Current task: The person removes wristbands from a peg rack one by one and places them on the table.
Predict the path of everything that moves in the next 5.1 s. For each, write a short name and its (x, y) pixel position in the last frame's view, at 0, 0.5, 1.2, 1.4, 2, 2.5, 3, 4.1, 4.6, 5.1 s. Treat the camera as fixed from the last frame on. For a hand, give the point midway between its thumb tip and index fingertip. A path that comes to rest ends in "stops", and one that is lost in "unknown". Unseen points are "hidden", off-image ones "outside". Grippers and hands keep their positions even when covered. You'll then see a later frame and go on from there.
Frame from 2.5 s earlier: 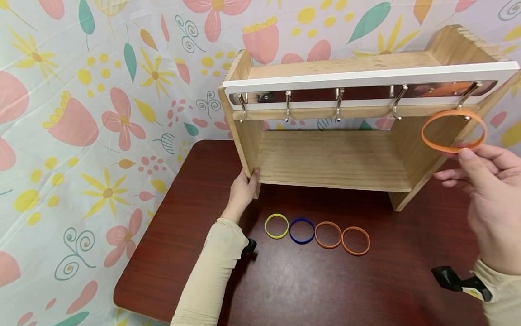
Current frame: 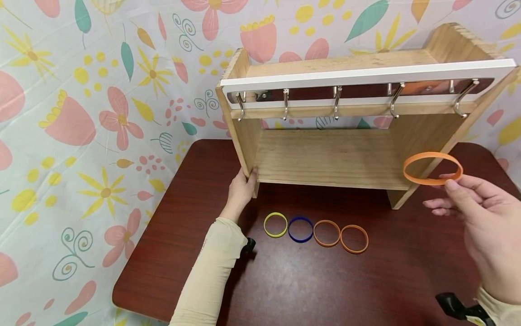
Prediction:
orange wristband: (433, 168) (421, 181) (410, 192) (407, 196) (402, 207) (397, 216) (391, 226) (385, 238) stops
right hand: (453, 181) (444, 193) (433, 206) (430, 209) (425, 218) (420, 226) (415, 233) (408, 244) stops

